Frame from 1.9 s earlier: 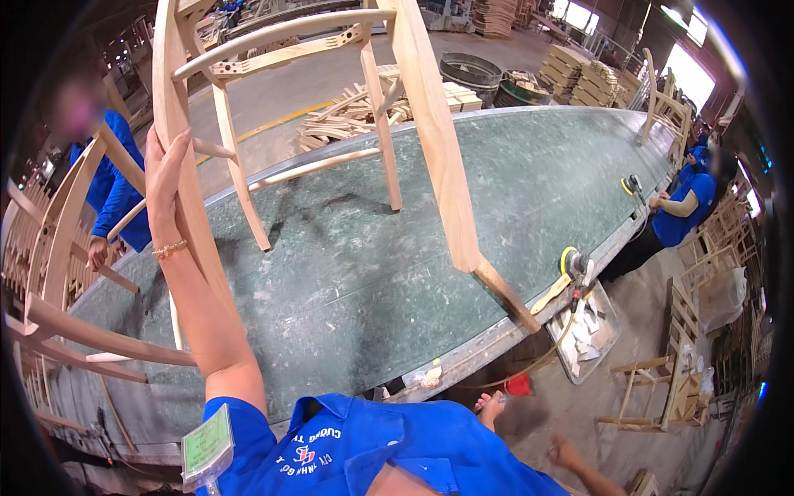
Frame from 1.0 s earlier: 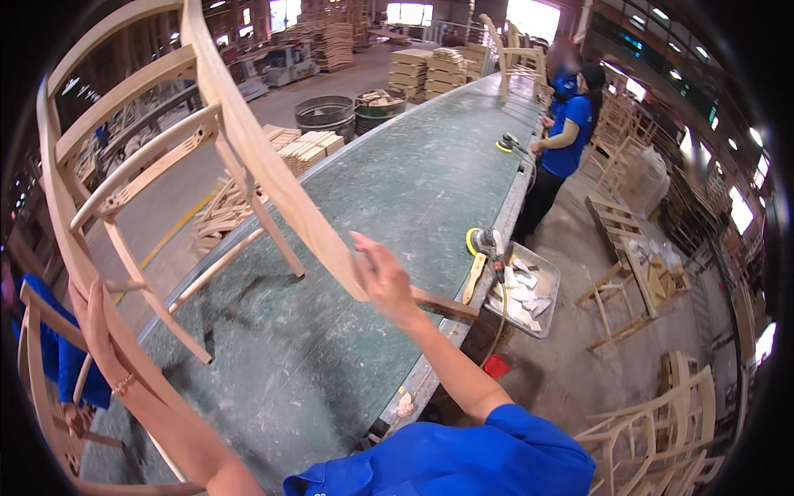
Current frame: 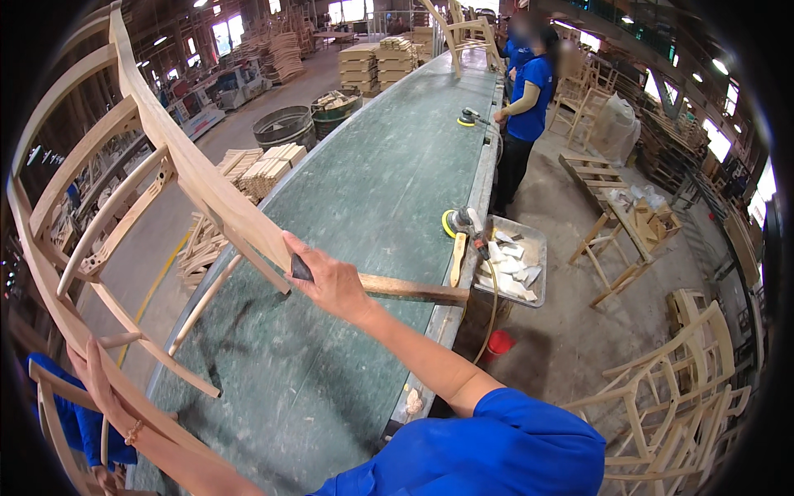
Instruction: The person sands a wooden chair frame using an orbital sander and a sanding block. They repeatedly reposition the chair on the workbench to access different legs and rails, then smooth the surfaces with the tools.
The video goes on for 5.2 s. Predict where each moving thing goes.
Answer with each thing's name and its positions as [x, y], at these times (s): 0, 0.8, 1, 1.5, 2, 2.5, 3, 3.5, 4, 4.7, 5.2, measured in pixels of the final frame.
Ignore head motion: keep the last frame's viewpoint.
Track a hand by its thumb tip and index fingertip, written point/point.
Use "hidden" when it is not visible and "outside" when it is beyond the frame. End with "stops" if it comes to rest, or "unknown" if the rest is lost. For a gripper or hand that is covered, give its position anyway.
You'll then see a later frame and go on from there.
wooden chair frame: [134, 217] [107, 239] [108, 239] [112, 248] [116, 239] [177, 213] [245, 161] [253, 113] [243, 132] [231, 140] [234, 140]
small dark sanding block: [300, 268] [310, 264] [311, 261] [346, 274] [344, 265] [440, 267] [429, 221] [417, 174] [346, 117] [333, 108] [335, 106]
left hand: [88, 335]/[75, 328] [93, 338]/[76, 328] [93, 334]/[77, 324] [108, 350]/[89, 344] [226, 446]/[220, 448] [341, 448]/[339, 456] [327, 378]/[320, 381] [262, 301]/[250, 308] [200, 222]/[194, 234] [194, 204]/[187, 217] [195, 201]/[187, 216]
right hand: [292, 279]/[291, 230] [296, 273]/[295, 230] [297, 269]/[295, 228] [327, 282]/[331, 243] [327, 285]/[327, 276] [424, 288]/[417, 273] [445, 268]/[444, 264] [402, 186]/[399, 172] [337, 127]/[338, 113] [324, 120]/[324, 117] [327, 119]/[328, 116]

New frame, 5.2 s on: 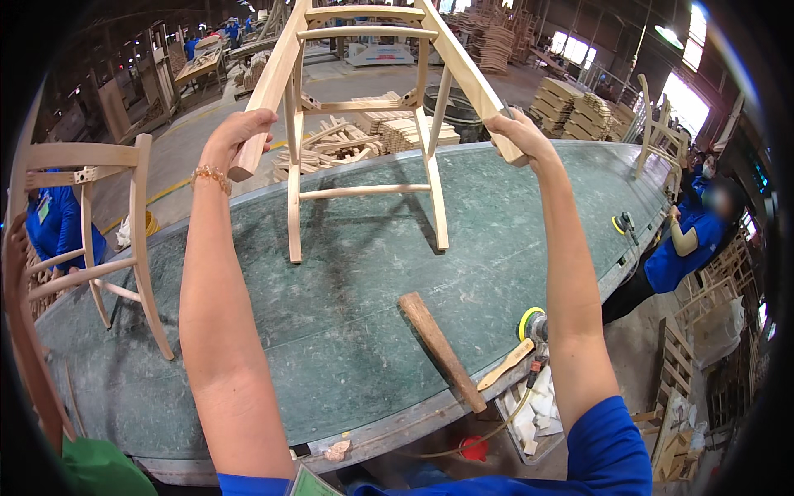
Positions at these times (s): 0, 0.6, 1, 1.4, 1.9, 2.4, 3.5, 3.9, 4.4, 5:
wooden chair frame: [363, 74] [378, 39] [392, 34] [406, 54] [422, 53] [421, 52] [425, 55] [433, 55] [494, 108] [465, 88]
small dark sanding block: [506, 114] [515, 167] [529, 217] [536, 247] [532, 252] [531, 246] [533, 243] [527, 231] [529, 218] [529, 217]
left hand: [280, 114]/[269, 123] [259, 165]/[252, 170] [257, 206]/[252, 214] [244, 233]/[252, 240] [267, 239]/[253, 241] [260, 237]/[249, 235] [261, 234]/[251, 233] [259, 232]/[252, 227] [274, 297]/[273, 239] [264, 236]/[256, 214]
right hand: [487, 122]/[492, 120] [497, 169]/[510, 151] [512, 221]/[525, 195] [519, 249]/[531, 222] [516, 256]/[528, 230] [516, 250]/[528, 225] [518, 249]/[530, 222] [514, 247]/[525, 218] [513, 244]/[526, 212] [514, 240]/[528, 208]

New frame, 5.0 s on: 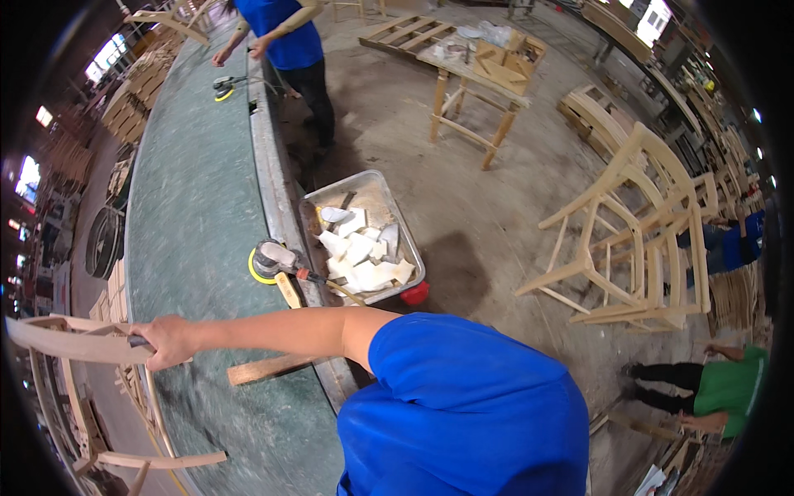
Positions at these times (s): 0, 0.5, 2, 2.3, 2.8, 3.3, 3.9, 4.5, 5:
wooden chair frame: [74, 403] [65, 414] [66, 423] [64, 421] [63, 421] [63, 420] [68, 424] [67, 429] [63, 423]
small dark sanding block: [139, 341] [146, 331] [157, 331] [156, 328] [154, 331] [153, 325] [165, 309] [170, 310] [176, 306]
right hand: [156, 367]/[135, 334] [157, 361]/[141, 329] [164, 361]/[148, 328] [163, 360]/[147, 325] [161, 362]/[146, 328] [158, 357]/[144, 322] [166, 338]/[154, 312] [169, 336]/[160, 310] [175, 334]/[166, 312]

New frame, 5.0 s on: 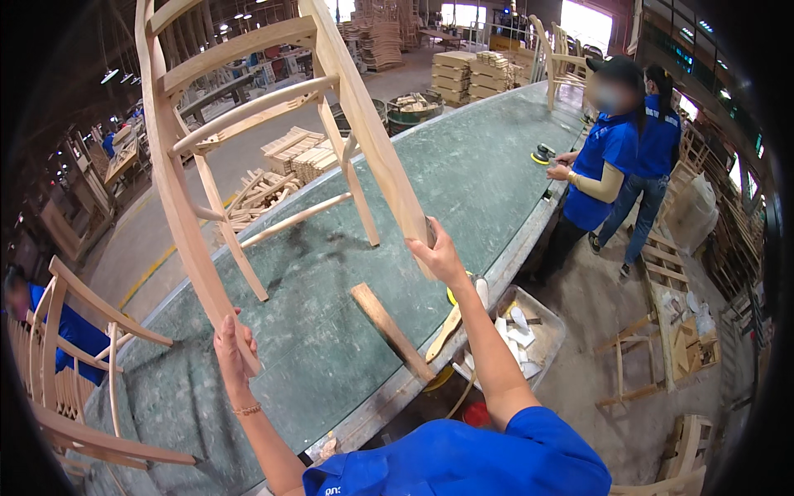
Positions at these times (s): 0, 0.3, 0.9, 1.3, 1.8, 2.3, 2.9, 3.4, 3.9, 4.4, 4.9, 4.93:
wooden chair frame: [261, 122] [258, 120] [275, 137] [256, 143] [271, 130] [266, 125] [261, 120] [245, 130] [240, 135] [250, 131] [257, 124] [258, 122]
small dark sanding block: [431, 232] [431, 236] [440, 291] hidden hidden hidden hidden hidden hidden hidden hidden hidden
orbital sander with yellow pad: [469, 291] [469, 291] [469, 291] [464, 286] [476, 264] [396, 78] [350, 52] [325, 98] [132, 170] [127, 149] [123, 122] [122, 123]
left hand: [228, 315]/[238, 313] [227, 320]/[239, 317] [173, 227]/[170, 226] [176, 223]/[184, 218] [187, 223]/[193, 220] [188, 218]/[195, 215] [185, 214]/[189, 215] [197, 210]/[197, 214] [206, 229]/[202, 213] [209, 241]/[204, 225] stops
right hand: [410, 240]/[416, 223] [411, 245]/[415, 228] [424, 290]/[418, 280] [470, 280]/[483, 269] [473, 268]/[486, 242] [413, 81]/[424, 33] [348, 45]/[352, 7] [352, 96]/[340, 44] [138, 162]/[109, 148] [114, 158]/[97, 149] [111, 149]/[96, 133] [111, 153]/[95, 137]

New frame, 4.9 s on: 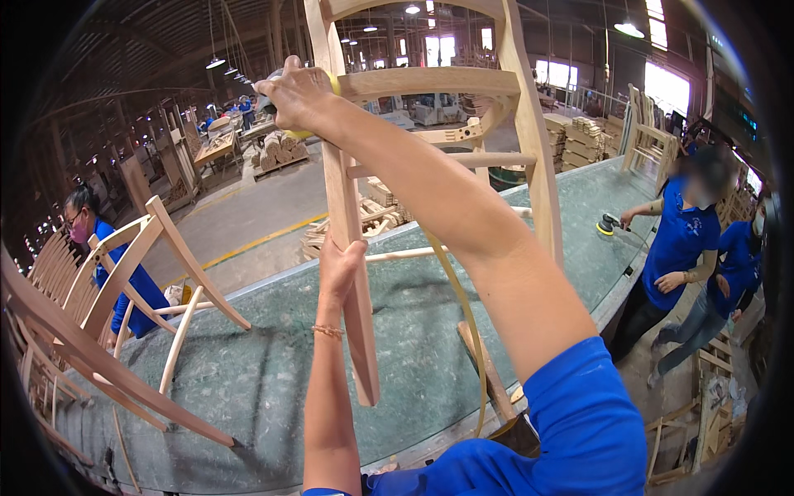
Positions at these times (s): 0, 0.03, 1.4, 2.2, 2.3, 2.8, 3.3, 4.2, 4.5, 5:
wooden chair frame: [432, 151] [432, 150] [421, 163] [452, 195] [450, 196] [448, 201] [443, 209] [452, 152] [444, 149] [443, 150]
small dark sanding block: hidden hidden hidden hidden hidden hidden [572, 351] [618, 318] [560, 198] [539, 129]
orbital sander with yellow pad: [298, 99] [295, 100] [532, 352] [578, 353] [562, 350] [565, 336] [553, 351] stops
wooden-handled brush: [517, 393] [517, 393] [517, 393] [517, 393] [537, 379] [512, 369] [512, 369] [606, 314] [555, 180] [538, 118]
left hand: [360, 241]/[355, 225] [358, 241]/[353, 226] [345, 219]/[345, 206] [366, 213]/[361, 201] [365, 215]/[360, 202] [363, 216]/[361, 206] [360, 214]/[357, 203] [374, 216]/[371, 204] [369, 224]/[367, 214] [366, 228]/[362, 216]
right hand: [276, 120]/[258, 98] [274, 123]/[257, 101] [526, 365]/[535, 316] [570, 358]/[582, 336] [555, 357]/[566, 333] [555, 340]/[572, 319] [562, 354]/[577, 338] [607, 319]/[608, 306] [568, 196]/[568, 167] [541, 128]/[538, 105]

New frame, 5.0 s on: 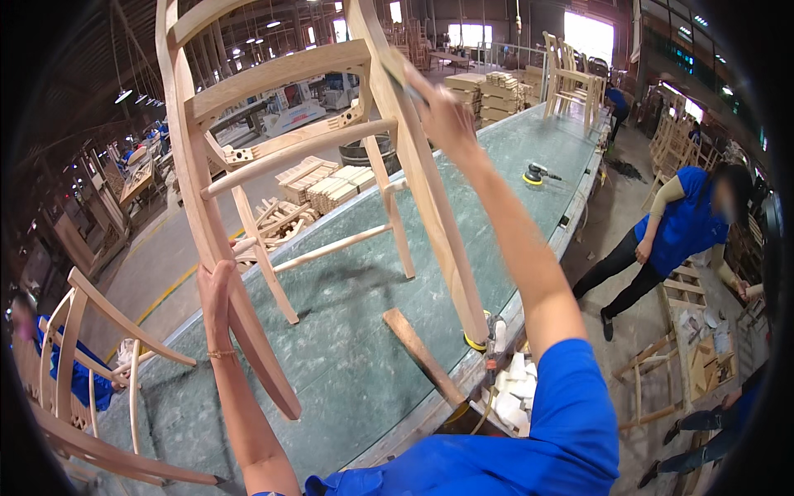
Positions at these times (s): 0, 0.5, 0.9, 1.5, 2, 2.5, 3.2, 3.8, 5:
wooden chair frame: [301, 149] [302, 147] [303, 149] [302, 155] [287, 170] [318, 218] [318, 232] [314, 172] [278, 170]
small dark sanding block: [413, 94] [420, 86] [437, 129] [198, 92] [183, 109] [428, 352] [395, 379] [375, 394] [396, 353]
wooden-handled brush: [407, 82] [411, 72] [425, 114] [192, 76] [184, 93] [412, 337] [432, 416] [443, 412] [443, 412]
left hand: [230, 261]/[232, 245] [238, 265]/[240, 246] [239, 255]/[241, 238] [265, 270]/[256, 251] [266, 277]/[254, 257] [267, 246]/[261, 236] [255, 233]/[255, 220] [250, 247]/[248, 232] [217, 296]/[196, 269]
right hand: [415, 92]/[408, 65] [419, 80]/[418, 54] [440, 123]/[430, 91] [226, 89]/[181, 87] [212, 121]/[172, 98] [411, 352]/[413, 326] [427, 423]/[437, 400] [366, 393]/[367, 388] [391, 345]/[384, 338]

